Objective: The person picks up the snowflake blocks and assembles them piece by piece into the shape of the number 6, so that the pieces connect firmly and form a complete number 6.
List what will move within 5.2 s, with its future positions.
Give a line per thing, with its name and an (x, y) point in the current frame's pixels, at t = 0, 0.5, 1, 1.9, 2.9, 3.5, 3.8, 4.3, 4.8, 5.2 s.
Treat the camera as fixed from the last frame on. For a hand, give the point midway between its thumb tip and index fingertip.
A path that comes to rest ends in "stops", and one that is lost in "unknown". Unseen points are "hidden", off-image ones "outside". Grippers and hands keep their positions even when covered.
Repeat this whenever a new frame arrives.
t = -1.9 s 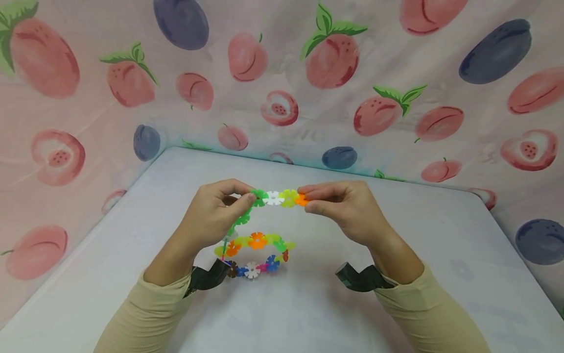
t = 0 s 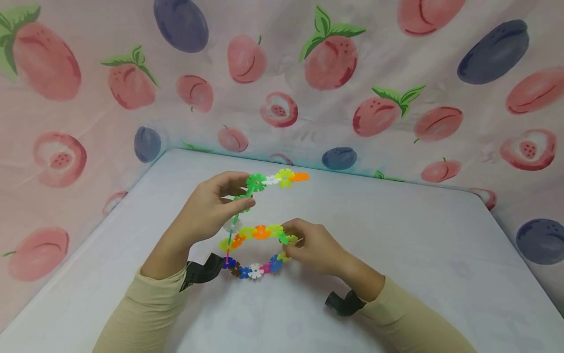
colorful snowflake block number 6: (260, 231) (278, 232) (288, 235) (292, 217) (287, 218) (290, 227) (290, 231) stops
left hand: (255, 191) (271, 183) (281, 188) (281, 186) (287, 195) (297, 208) (298, 212) stops
right hand: (283, 240) (303, 240) (313, 242) (319, 226) (325, 214) (321, 193) (312, 201) stops

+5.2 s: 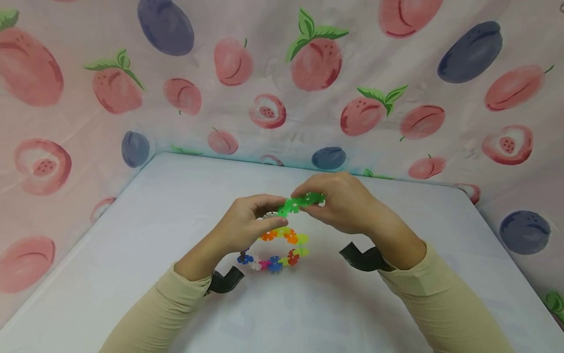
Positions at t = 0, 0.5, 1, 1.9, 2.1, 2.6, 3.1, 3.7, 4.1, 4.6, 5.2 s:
left hand: (289, 213) (289, 213) (288, 213) (290, 210) (290, 210) (285, 207) (285, 207) (285, 205) (279, 200) (272, 192) (276, 196)
right hand: (299, 203) (299, 204) (299, 204) (301, 211) (301, 212) (307, 209) (301, 212) (297, 208) (297, 198) (312, 200) (319, 193)

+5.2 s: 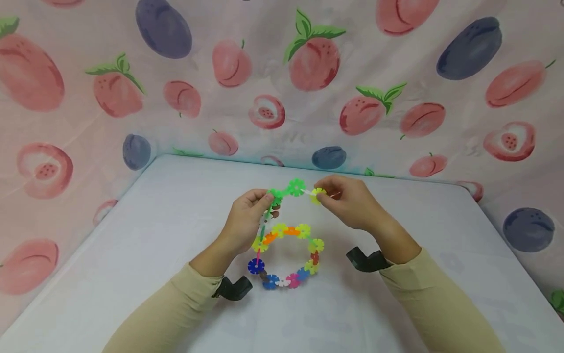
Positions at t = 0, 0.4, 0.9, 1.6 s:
colorful snowflake block number 6: (285, 232) (288, 234) (288, 234) (288, 244)
left hand: (276, 196) (279, 198) (281, 203) (277, 217)
right hand: (318, 193) (317, 191) (313, 201) (315, 210)

